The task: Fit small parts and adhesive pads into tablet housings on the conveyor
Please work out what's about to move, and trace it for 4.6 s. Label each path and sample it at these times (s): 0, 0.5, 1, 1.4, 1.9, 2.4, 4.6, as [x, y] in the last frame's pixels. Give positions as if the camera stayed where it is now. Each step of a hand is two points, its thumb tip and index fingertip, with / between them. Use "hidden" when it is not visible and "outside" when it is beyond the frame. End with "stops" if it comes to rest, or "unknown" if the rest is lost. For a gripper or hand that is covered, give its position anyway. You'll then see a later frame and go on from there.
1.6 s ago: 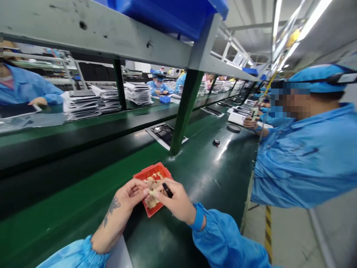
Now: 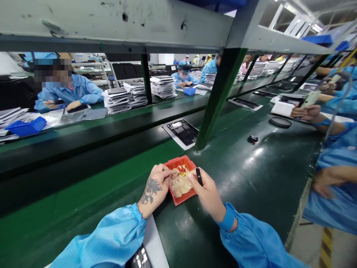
black tablet housing: [139, 259] [139, 259] [139, 259] [139, 259] [139, 259] [139, 259] outside
black tweezers: [199, 176] [196, 179] [194, 181] [192, 184] [192, 186] [194, 181] [95, 266]
small flex part with gold contact: [175, 173] [179, 176] [180, 179] [179, 183] [178, 184] [168, 183] hidden
left hand: [171, 175]/[177, 173] [172, 177]/[177, 172] [178, 179]/[176, 183] [178, 181]/[178, 185] [177, 183]/[178, 186] [167, 182]/[167, 182] outside
right hand: [189, 174]/[190, 181] [187, 176]/[188, 182] [184, 177]/[187, 185] [183, 181]/[185, 188] [182, 184]/[183, 189] [188, 178]/[190, 186] [72, 266]/[82, 255]

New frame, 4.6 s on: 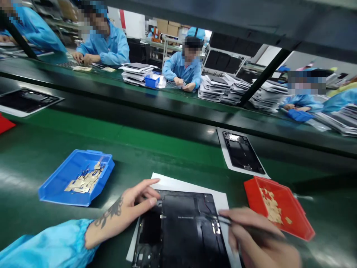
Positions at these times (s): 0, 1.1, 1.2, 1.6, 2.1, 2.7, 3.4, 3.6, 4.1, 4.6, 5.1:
black tablet housing: [181, 232] [167, 200] stops
black tweezers: [245, 227] [176, 183] [176, 183] [177, 185] [177, 185] [177, 186] [177, 186] [176, 186] [181, 185] stops
left hand: [153, 197]/[162, 184] [154, 204]/[161, 200] [153, 204]/[160, 200] [152, 202]/[159, 198] [152, 202]/[160, 197] [151, 204]/[157, 200] [153, 203]/[158, 190] stops
right hand: [220, 208]/[215, 204] [169, 180]/[173, 184] [168, 181]/[173, 185] [168, 185]/[171, 187] [168, 185]/[171, 188] [168, 186]/[171, 188] [168, 186]/[171, 188] [168, 187]/[170, 187] [172, 188]/[175, 184] stops

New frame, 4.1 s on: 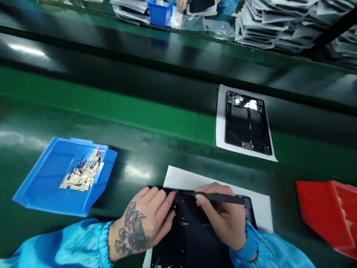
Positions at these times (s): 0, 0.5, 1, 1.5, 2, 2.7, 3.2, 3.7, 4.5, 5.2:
black tweezers: [215, 197] [213, 193] [213, 196] [213, 201] [218, 202] [208, 205] [202, 212] [209, 201] [209, 201] [216, 197]
left hand: [172, 210]/[177, 193] [172, 211]/[177, 193] [173, 211]/[177, 194] [174, 213]/[182, 195] [173, 213]/[185, 192] [171, 213]/[184, 197] [171, 212]/[181, 199] [170, 213]/[184, 197] stops
right hand: [199, 196]/[205, 193] [200, 191]/[202, 190] [199, 193]/[201, 191] [198, 196]/[201, 194] [201, 198]/[206, 196] [191, 203]/[194, 198] [188, 206]/[186, 203] [193, 199]/[195, 197] [193, 198]/[195, 196] [200, 195]/[204, 193]

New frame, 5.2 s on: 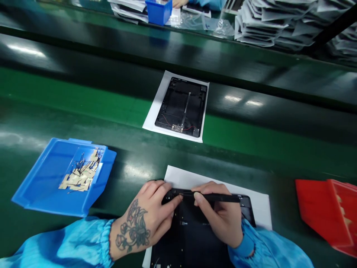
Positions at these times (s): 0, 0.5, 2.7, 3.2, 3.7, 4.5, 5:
black tweezers: [214, 197] [213, 193] hidden hidden [243, 257] [251, 242] [252, 250]
thin black flex part with beige backing: hidden hidden hidden hidden hidden [230, 234] [233, 242]
left hand: [169, 213]/[183, 197] [163, 209]/[182, 195] [85, 161]/[86, 163] [84, 161]/[89, 166] [161, 205]/[157, 200] [233, 234]/[224, 225] [243, 248]/[228, 234]

